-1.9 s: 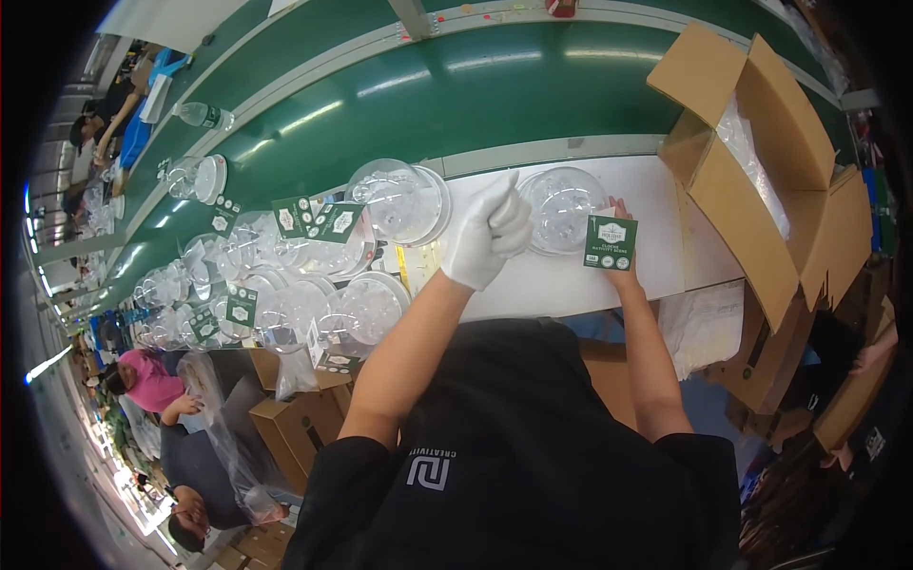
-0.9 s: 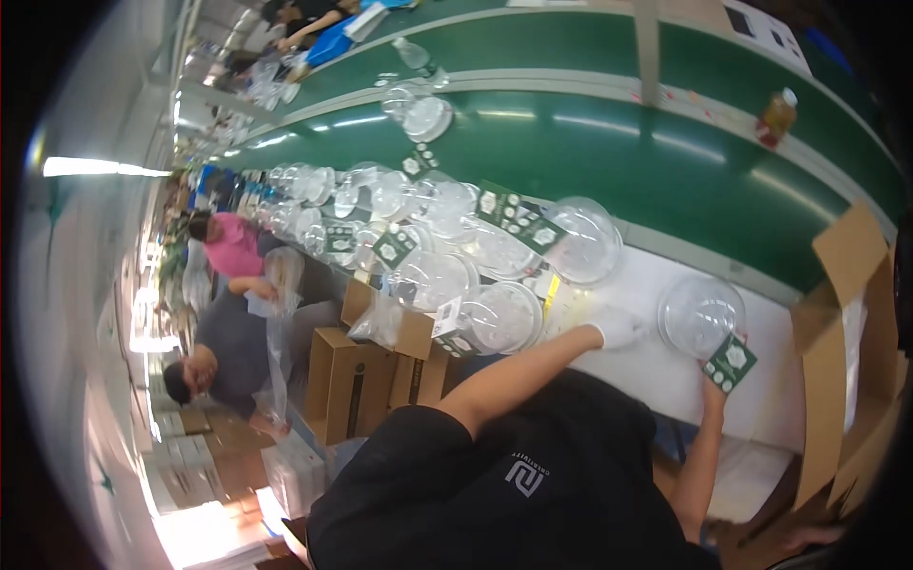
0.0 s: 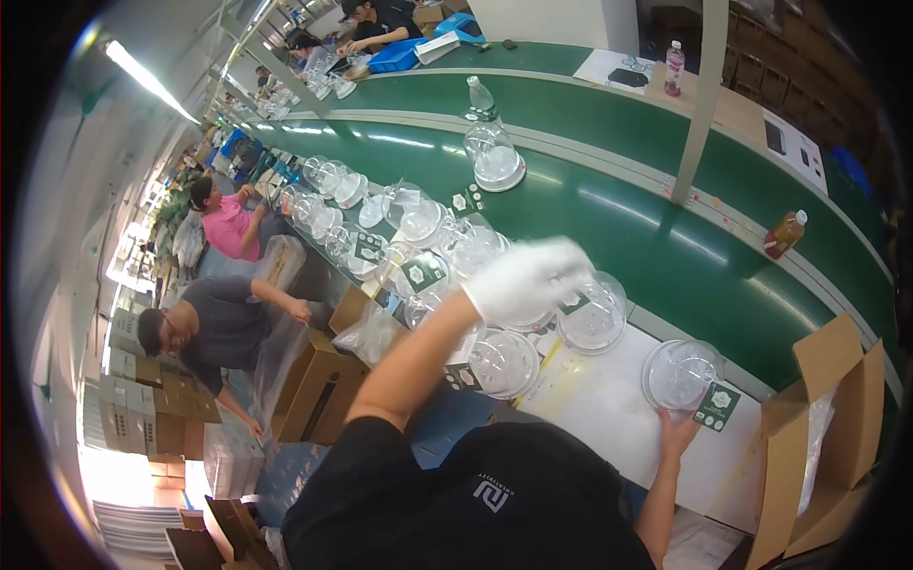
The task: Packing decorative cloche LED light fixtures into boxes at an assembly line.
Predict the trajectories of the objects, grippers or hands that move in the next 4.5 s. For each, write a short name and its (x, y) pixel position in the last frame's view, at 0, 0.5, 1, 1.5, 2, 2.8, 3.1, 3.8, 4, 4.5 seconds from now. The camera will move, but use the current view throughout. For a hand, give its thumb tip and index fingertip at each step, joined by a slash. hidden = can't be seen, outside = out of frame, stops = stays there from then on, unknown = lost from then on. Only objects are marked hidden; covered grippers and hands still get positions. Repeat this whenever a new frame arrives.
clear cloche LED light with green tag: (494, 158) (514, 164) (491, 157) (594, 205) (600, 437) (603, 416) (608, 406) stops
left hand: (583, 282)/(584, 272) (505, 141)/(499, 124) (474, 125)/(471, 117) (545, 130)/(536, 126) (598, 424)/(592, 418) (598, 413)/(604, 406) (628, 414)/(636, 387) (581, 465)/(589, 456) (645, 425)/(659, 404) (544, 429)/(545, 426)
right hand: (659, 412)/(706, 393) (652, 421)/(694, 416) (642, 444)/(675, 438) (624, 441)/(639, 416) (640, 455)/(631, 437) (586, 435)/(626, 397) (588, 434)/(639, 404) (601, 427)/(637, 401) (608, 426)/(633, 409) (588, 431)/(634, 402)

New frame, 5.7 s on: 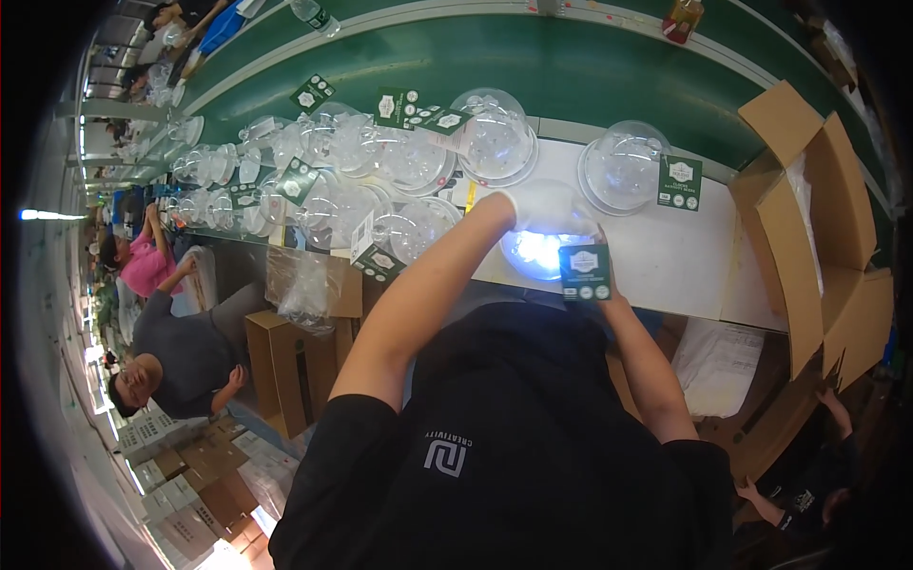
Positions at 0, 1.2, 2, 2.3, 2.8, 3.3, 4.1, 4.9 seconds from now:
clear cloche LED light with green tag: (544, 242) (537, 230) (529, 233) (531, 230) (541, 231) (514, 222) (518, 226) (500, 241)
left hand: (589, 232)/(587, 233) (535, 248)/(531, 204) (547, 266)/(508, 207) (519, 310)/(508, 282) (591, 240)/(587, 221) (538, 296)/(548, 287) (464, 329)/(458, 319) (429, 348)/(431, 349)
right hand: (561, 261)/(562, 241) (546, 268)/(573, 210) (548, 272)/(571, 216) (548, 268)/(568, 218) (566, 261)/(578, 231) (551, 259)/(565, 214) (554, 267)/(579, 210) (547, 279)/(561, 240)

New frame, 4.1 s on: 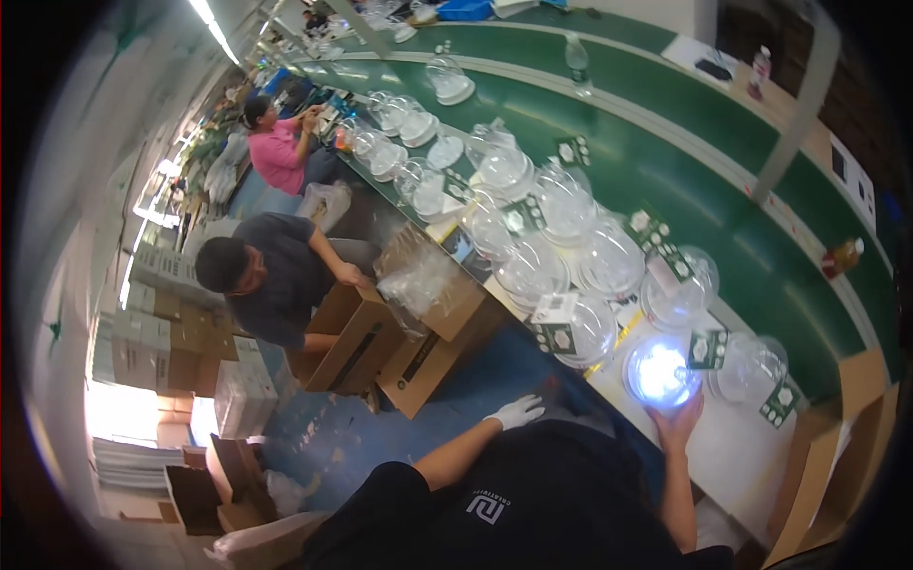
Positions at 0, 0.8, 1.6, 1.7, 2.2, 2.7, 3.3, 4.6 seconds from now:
clear cloche LED light with green tag: (746, 370) (746, 370) (746, 370) (746, 370) (746, 370) (758, 363) (803, 217) (800, 213)
left hand: (544, 411)/(539, 398) (496, 402)/(494, 404) (503, 372)/(505, 383) (492, 356)/(493, 368) (452, 253)/(459, 264) (472, 278)/(479, 299) (462, 320)/(472, 344) (526, 154)/(529, 150)
right hand: (649, 411)/(697, 380) (642, 417)/(671, 395) (716, 437)/(714, 438) (709, 436)/(708, 437) (783, 412)/(798, 403) (783, 363)/(791, 352) (820, 208)/(825, 204) (828, 214)/(837, 200)

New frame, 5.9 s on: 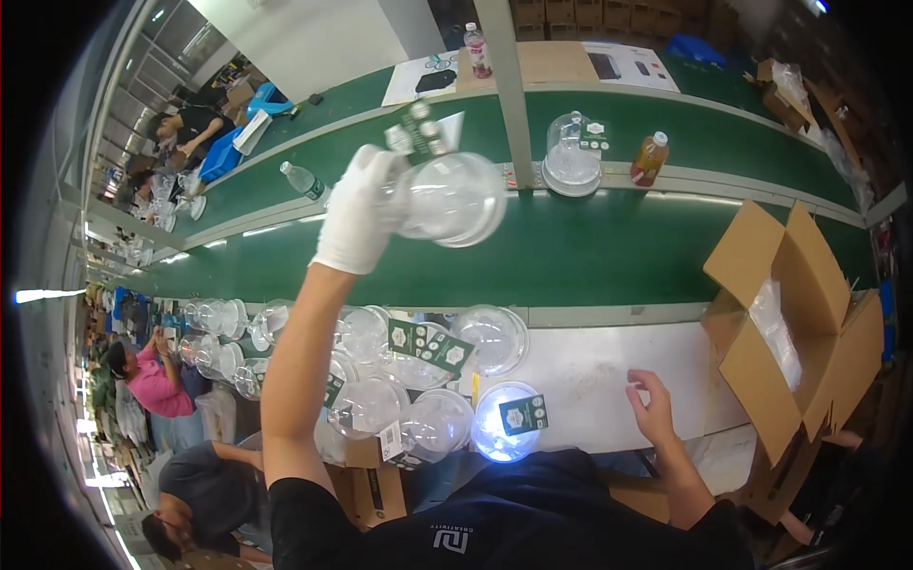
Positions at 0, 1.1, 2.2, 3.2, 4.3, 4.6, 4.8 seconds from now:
clear cloche LED light with green tag: (445, 199) (642, 427) (619, 406) (620, 415) (607, 400) (610, 392) (624, 379)
left hand: (411, 179)/(404, 169) (638, 449)/(654, 422) (634, 410)/(644, 391) (633, 412)/(644, 394) (603, 455)/(601, 447) (629, 396)/(626, 384) (654, 405)/(653, 391)
right hand: (628, 391)/(632, 373) (616, 440)/(667, 407) (609, 429)/(642, 392) (606, 437)/(640, 393) (598, 433)/(631, 381) (615, 404)/(634, 385) (629, 397)/(650, 374)

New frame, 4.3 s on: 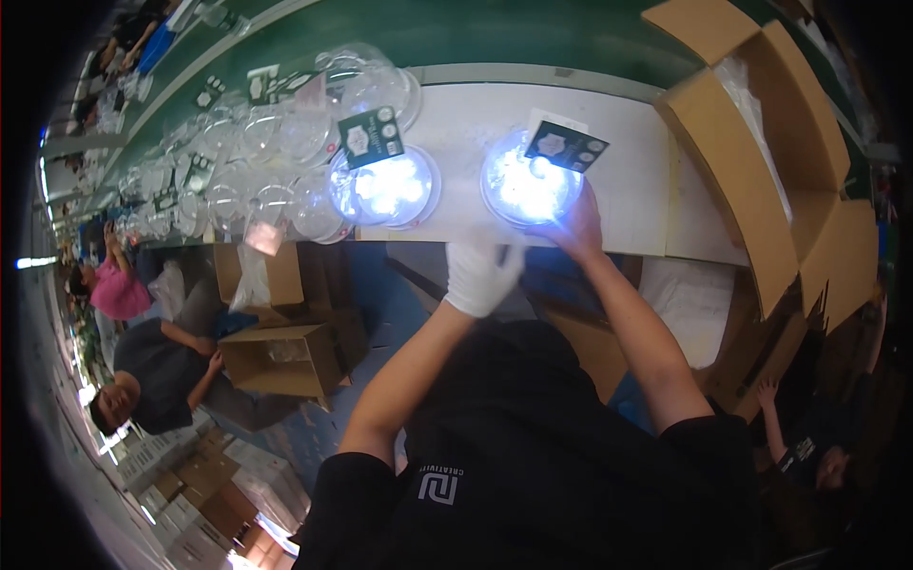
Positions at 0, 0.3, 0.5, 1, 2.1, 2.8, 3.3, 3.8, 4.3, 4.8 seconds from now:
clear cloche LED light with green tag: (531, 180) (538, 176) (561, 170) (535, 181) (535, 181) (535, 181) (535, 181) (591, 148) (570, 176) (504, 480)
long open cardboard box: (282, 363) (282, 363) (282, 363) (258, 373) (298, 354) (332, 373) (294, 400) (267, 388) (263, 384) (274, 380)
left hand: (521, 247)/(515, 231) (562, 181)/(554, 156) (601, 207)/(600, 190) (318, 347)/(302, 345) (338, 346)/(339, 353) (312, 401)/(315, 402) (306, 389)/(310, 394) (310, 387)/(312, 387) (291, 370)/(293, 374) (311, 356)/(313, 358)
right hand: (526, 235)/(569, 169) (554, 211)/(577, 186) (573, 206)/(600, 183) (626, 174)/(636, 139) (552, 179)/(564, 104) (591, 154)/(594, 126) (564, 231)/(529, 217) (623, 125)/(636, 107) (612, 186)/(629, 170) (538, 552)/(554, 545)

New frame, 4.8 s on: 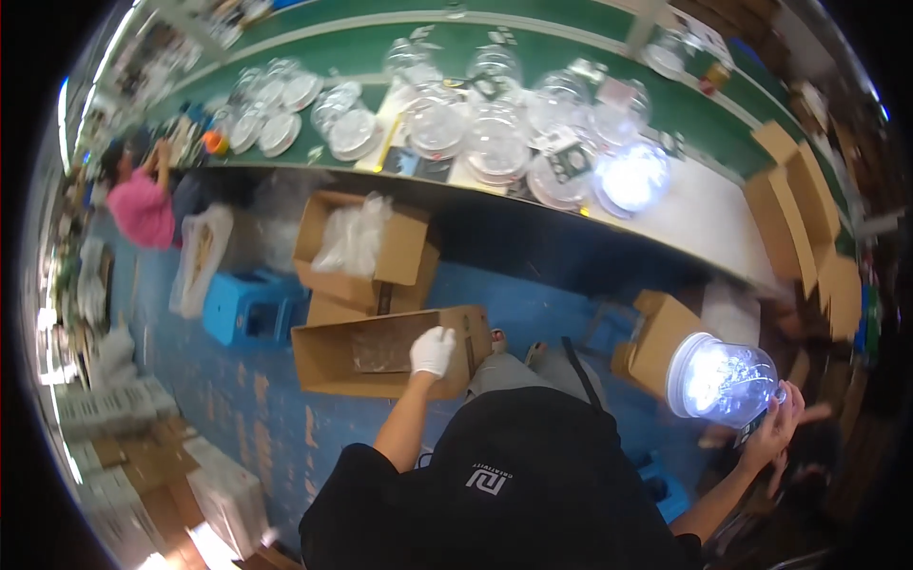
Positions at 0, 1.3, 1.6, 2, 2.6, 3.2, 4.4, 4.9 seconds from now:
clear cloche LED light with green tag: (722, 380) hidden (790, 504) (786, 415) (720, 393) (716, 373) (668, 358) (665, 366)
long open cardboard box: (388, 353) (730, 390) (738, 396) (735, 384) (733, 397) stops
left hand: (451, 332)/(444, 338) (757, 451)/(744, 432) (689, 392)/(699, 376) (697, 463)/(688, 431) (631, 367)/(632, 353) (598, 346)/(590, 341) (694, 383)/(695, 355) (684, 385)/(686, 379)

